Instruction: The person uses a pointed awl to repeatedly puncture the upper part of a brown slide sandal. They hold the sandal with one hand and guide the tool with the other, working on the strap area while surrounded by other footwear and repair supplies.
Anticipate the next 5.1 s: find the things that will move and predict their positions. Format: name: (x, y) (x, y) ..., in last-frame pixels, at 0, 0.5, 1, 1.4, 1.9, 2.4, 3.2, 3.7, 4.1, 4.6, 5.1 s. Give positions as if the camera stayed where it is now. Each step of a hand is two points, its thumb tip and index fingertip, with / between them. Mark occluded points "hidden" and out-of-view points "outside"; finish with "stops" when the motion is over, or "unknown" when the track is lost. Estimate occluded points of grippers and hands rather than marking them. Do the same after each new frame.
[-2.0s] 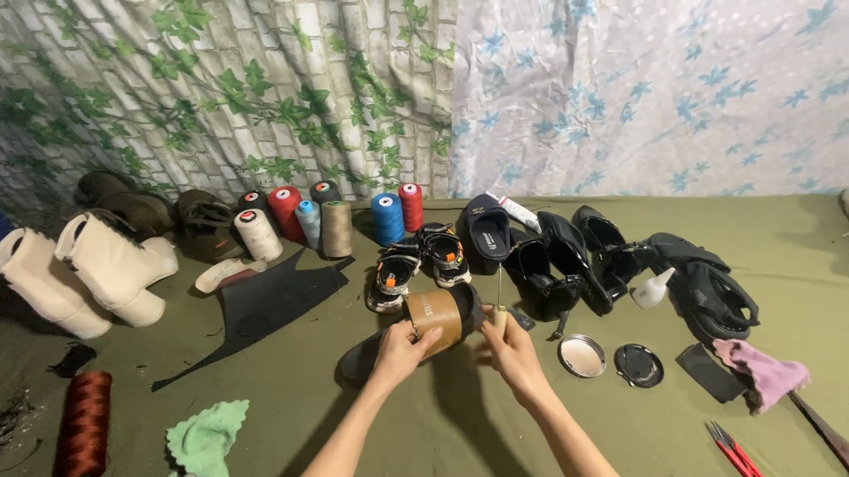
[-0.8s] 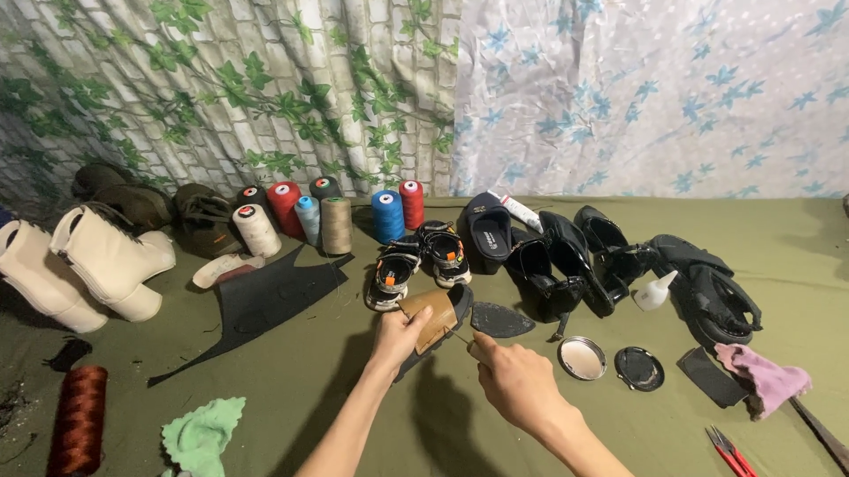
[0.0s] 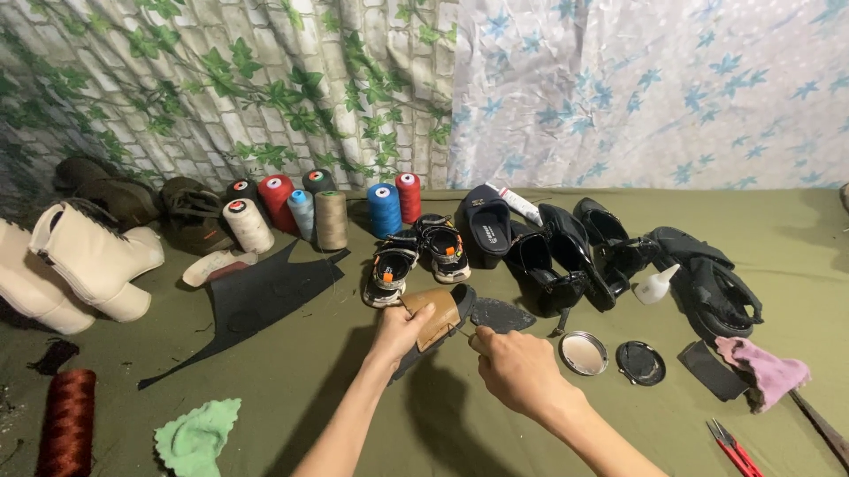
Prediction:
brown slide sandal with black sole: (424, 329) (425, 327) (424, 323) (426, 320) (429, 322) (424, 316) (427, 351) (435, 352) (429, 354) stops
wooden-handled awl: (474, 341) (467, 336) (459, 325) hidden hidden hidden (478, 363) (480, 379) (475, 386) (472, 388) (475, 381)
left hand: (432, 307)/(402, 329) (431, 306)/(404, 328) (429, 301)/(402, 325) (430, 301)/(404, 325) (427, 306)/(424, 323) (430, 300)/(405, 325) (425, 342)/(423, 342) (413, 322)/(425, 318) (432, 342)/(437, 327) (414, 370)/(410, 365) (405, 357)/(401, 355)
right hand: (489, 356)/(491, 350) (483, 350)/(487, 352) (489, 351)/(480, 341) (478, 339)/(474, 341) (476, 319)/(476, 333) (472, 330)/(469, 330) (478, 378)/(476, 367) (477, 391)/(471, 383) (471, 396)/(475, 398) (467, 397)/(478, 403) (468, 389)/(463, 392)

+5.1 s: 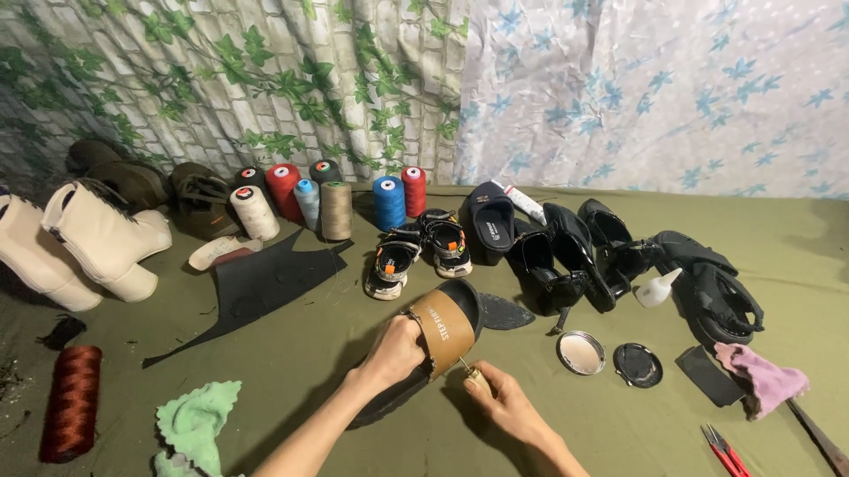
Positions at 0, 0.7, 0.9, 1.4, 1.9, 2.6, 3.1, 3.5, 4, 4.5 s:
brown slide sandal with black sole: (424, 347) (436, 321) (440, 322) (455, 326) (458, 327) (461, 332) (456, 330) (439, 326) (420, 331) (420, 333)
wooden-handled awl: (474, 375) (472, 372) (478, 372) (489, 378) (493, 385) (499, 389) (493, 383) (473, 371) (463, 369) (461, 367)
left hand: (406, 348)/(402, 346) (462, 332)/(468, 337) (468, 329)/(474, 337) (478, 336)/(486, 346) (481, 348)/(490, 352) (482, 359)/(493, 357) (475, 362)/(479, 362) (448, 340)/(451, 345) (422, 341)/(421, 342) (412, 342)/(403, 335)
right hand: (466, 383)/(461, 385) (447, 370)/(485, 381) (460, 377)/(488, 385) (465, 381)/(493, 391) (470, 380)/(492, 383) (469, 381)/(496, 395) (469, 382)/(497, 397) (454, 379)/(487, 387) (452, 381)/(478, 384) (448, 381)/(478, 382)

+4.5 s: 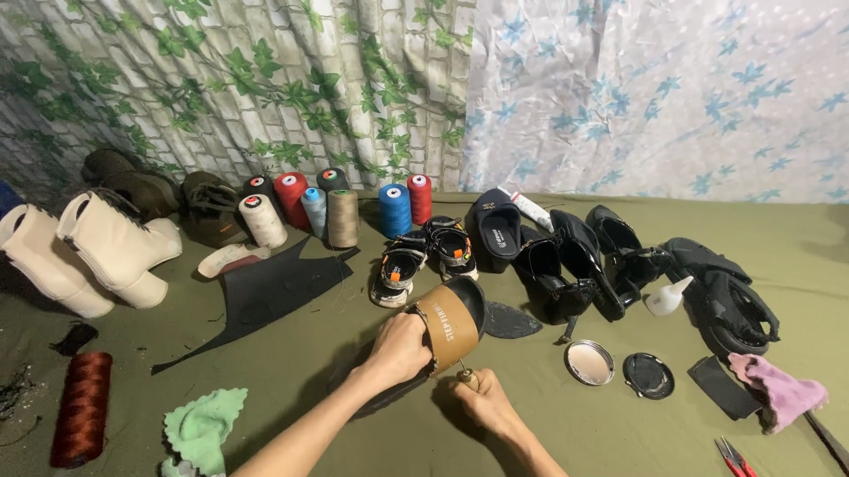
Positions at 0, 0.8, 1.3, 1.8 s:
left hand: (416, 350)/(407, 343) (417, 344)/(426, 335) (418, 349)/(418, 343) (421, 351)/(422, 345)
right hand: (452, 390)/(483, 392) (448, 375)/(456, 380) (463, 375)/(474, 376) (471, 375)/(472, 368)

